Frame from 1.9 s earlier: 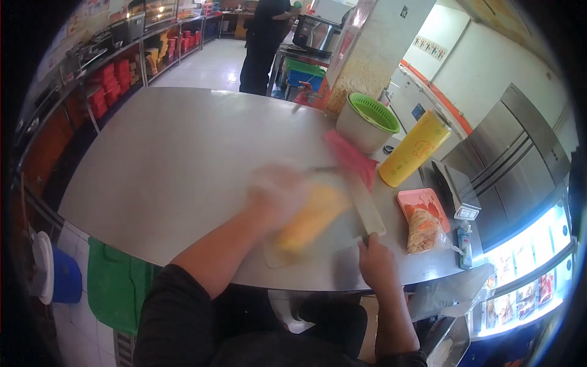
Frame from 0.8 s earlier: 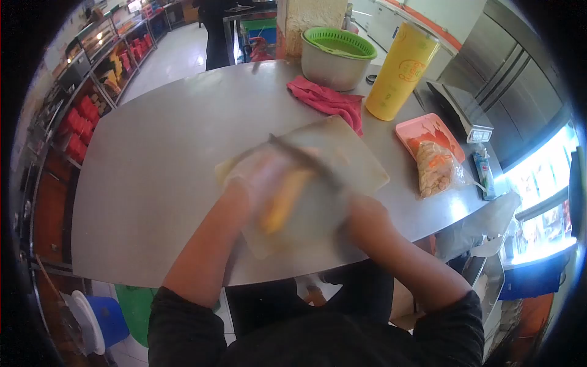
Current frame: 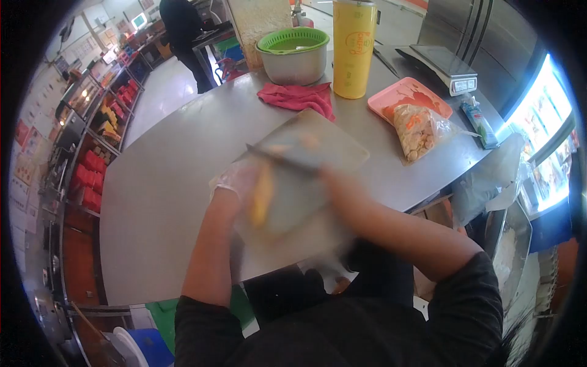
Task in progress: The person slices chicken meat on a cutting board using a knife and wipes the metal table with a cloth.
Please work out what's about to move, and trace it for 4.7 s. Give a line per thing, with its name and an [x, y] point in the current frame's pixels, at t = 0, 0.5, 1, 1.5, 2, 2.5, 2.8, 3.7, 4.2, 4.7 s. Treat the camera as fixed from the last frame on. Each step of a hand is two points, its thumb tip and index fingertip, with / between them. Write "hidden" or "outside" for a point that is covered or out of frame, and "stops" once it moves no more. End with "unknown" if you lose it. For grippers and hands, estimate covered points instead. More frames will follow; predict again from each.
large kitchen knife: [288, 161] [311, 182] [275, 165] [332, 153] [332, 152] [359, 142] [363, 138] [364, 137] [368, 134] [332, 169]
large piece of raw chicken: [261, 194] [263, 192] [265, 198] [245, 188] [238, 168] [265, 155] [284, 187] [278, 193] [283, 186] [264, 193]
left hand: [261, 178]/[253, 178] [257, 172]/[251, 168] [259, 186]/[264, 173] [239, 148]/[243, 145] [234, 148]/[235, 144] [241, 136]/[249, 132] [241, 176]/[245, 172] [290, 192]/[284, 187] [285, 179]/[277, 174] [270, 185]/[262, 190]
right hand: [323, 185]/[323, 180] [366, 224]/[365, 218] [321, 199]/[323, 191] [351, 181]/[361, 174] [349, 190]/[360, 186] [372, 181]/[367, 181] [377, 183]/[370, 176] [379, 184]/[370, 173] [381, 181]/[373, 174] [355, 207]/[362, 200]

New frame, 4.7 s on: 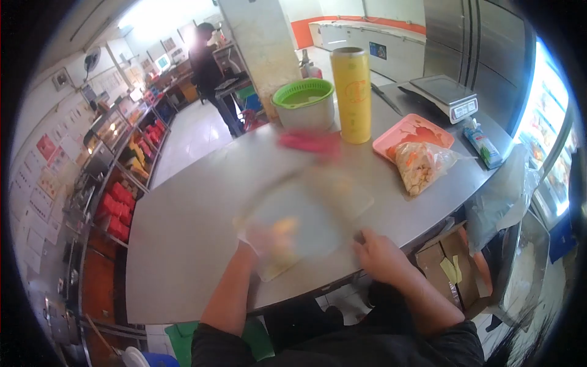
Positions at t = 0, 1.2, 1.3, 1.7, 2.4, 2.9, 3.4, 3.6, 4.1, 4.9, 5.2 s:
large kitchen knife: [336, 209] [329, 234] [328, 231] [316, 228] [301, 215] [294, 208] [266, 201] [275, 205] [332, 236] [311, 217] [335, 207]
large piece of raw chicken: [282, 232] [278, 233] [277, 234] [275, 229] [281, 231] [279, 230] [283, 222] [285, 223] [288, 221] [287, 230] [288, 230]
left hand: [286, 225]/[280, 229] [267, 223]/[258, 227] [261, 223]/[253, 226] [255, 214]/[251, 208] [276, 235]/[269, 234] [276, 231]/[270, 222] [276, 222]/[275, 221] [276, 222]/[274, 223] [275, 222]/[275, 221] [277, 223]/[269, 216] [277, 227]/[271, 223]
right hand: [356, 240]/[364, 234] [351, 258]/[364, 254] [349, 257]/[362, 254] [336, 257]/[349, 252] [322, 247]/[334, 243] [318, 240]/[328, 235] [301, 221]/[302, 216] [310, 225]/[309, 220] [364, 258]/[371, 254] [339, 239]/[345, 232] [361, 227]/[369, 222]

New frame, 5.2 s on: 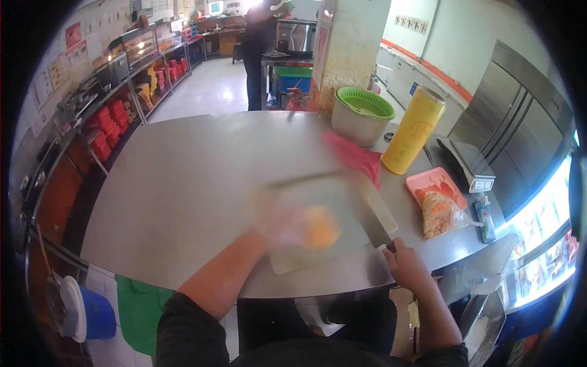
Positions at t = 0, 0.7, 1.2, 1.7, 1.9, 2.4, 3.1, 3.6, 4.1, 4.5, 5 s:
large kitchen knife: [371, 223] [404, 211] [413, 217] [424, 219] [421, 211] [401, 206] [370, 218] [340, 227] [337, 223] [337, 217] [334, 215]
large piece of raw chicken: [317, 228] [312, 204] [290, 233] [298, 227] [327, 214] [318, 236] [330, 230] [318, 241] [319, 231] [304, 227] [323, 233]
left hand: [309, 220]/[300, 213] [315, 181]/[318, 179] [277, 222]/[276, 212] [298, 202]/[295, 189] [330, 186]/[327, 175] [290, 229]/[288, 220] [336, 244]/[329, 241] [321, 234]/[317, 231] [323, 247]/[320, 237] [325, 255]/[324, 250] [317, 231]/[311, 223]
right hand: [389, 251]/[395, 248] [401, 249]/[395, 250] [408, 255]/[405, 258] [418, 252]/[413, 255] [416, 246]/[411, 250] [403, 248]/[398, 247] [384, 244]/[392, 244] [360, 255]/[371, 253] [359, 251]/[371, 248] [359, 246]/[371, 244] [356, 247]/[367, 244]

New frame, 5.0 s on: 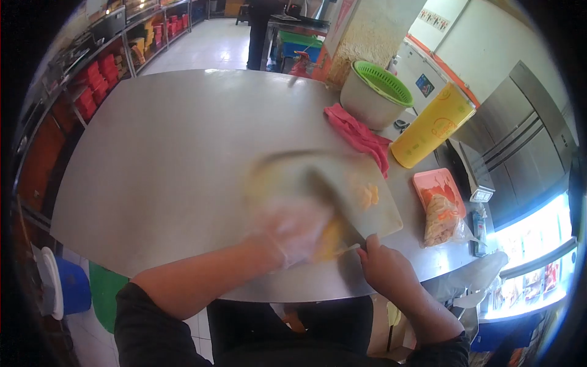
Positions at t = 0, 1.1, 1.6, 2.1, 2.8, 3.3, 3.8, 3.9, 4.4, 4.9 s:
large kitchen knife: [339, 210] [367, 252] [366, 260] [312, 194] [369, 254] [337, 206] [375, 202] [380, 203] [407, 201] [421, 203]
large piece of raw chicken: [327, 235] [332, 240] [333, 243] [335, 242] [329, 248] [333, 251] [322, 222] [311, 201] [320, 219] [336, 217]
left hand: [320, 232]/[313, 219] [314, 234]/[310, 227] [324, 235]/[323, 225] [323, 235]/[326, 227] [321, 236]/[318, 231] [322, 246]/[319, 239] [309, 205]/[309, 197] [301, 187]/[305, 185] [314, 204]/[319, 195] [347, 199]/[348, 199]
right hand: [361, 253]/[373, 251] [387, 284]/[397, 282] [387, 295]/[399, 295] [349, 236]/[351, 230] [391, 284]/[403, 280] [360, 252]/[372, 249] [387, 235]/[393, 234] [388, 241]/[389, 243] [407, 244]/[398, 253] [413, 246]/[401, 249]

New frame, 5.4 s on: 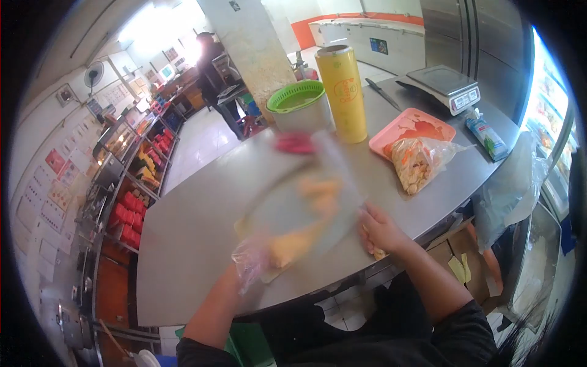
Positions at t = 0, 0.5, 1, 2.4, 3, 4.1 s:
large kitchen knife: [341, 171] [340, 172] [341, 172] [266, 210] [318, 238] [284, 214]
large piece of raw chicken: [293, 244] [283, 226] [285, 234] [261, 227] [264, 230] [253, 232]
left hand: [273, 243]/[275, 240] [266, 203]/[272, 204] [262, 229]/[267, 228] [269, 244]/[271, 234] [259, 236]/[260, 229] [248, 241]/[247, 241]
right hand: [358, 211]/[354, 217] [359, 211]/[355, 218] [359, 211]/[357, 218] [291, 228]/[302, 222] [342, 259]/[354, 254] [304, 230]/[315, 225]

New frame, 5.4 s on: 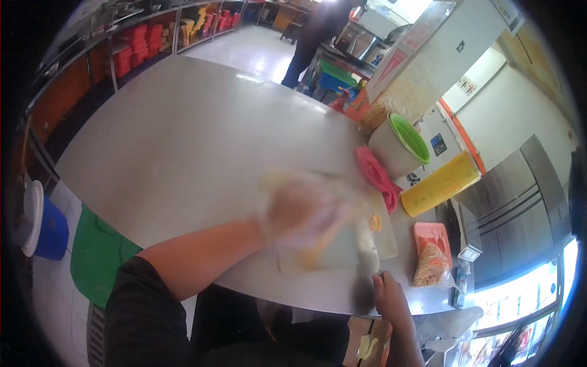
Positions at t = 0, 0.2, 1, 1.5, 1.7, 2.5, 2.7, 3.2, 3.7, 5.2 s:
large kitchen knife: [367, 246] [386, 246] [420, 252] [422, 254] [425, 255] [366, 262] [360, 272] [363, 262] [342, 239] [347, 238]
large piece of raw chicken: [316, 244] [306, 237] [326, 255] [333, 255] [308, 244] [331, 253] [331, 256] [323, 247] [318, 254] [338, 255]
left hand: [328, 219]/[333, 209] [329, 202]/[328, 199] [316, 227]/[315, 221] [338, 240]/[330, 233] [321, 221]/[317, 210] [320, 253]/[319, 247] [329, 245]/[331, 238] [317, 226]/[301, 223] [319, 248]/[316, 236] [330, 249]/[331, 244]
right hand: [375, 277]/[379, 282] [390, 280]/[383, 289] [412, 288]/[401, 296] [413, 291]/[402, 297] [414, 291]/[403, 298] [376, 295]/[378, 297] [371, 304]/[376, 306] [371, 299]/[377, 301] [347, 281]/[356, 283] [357, 288]/[360, 287]

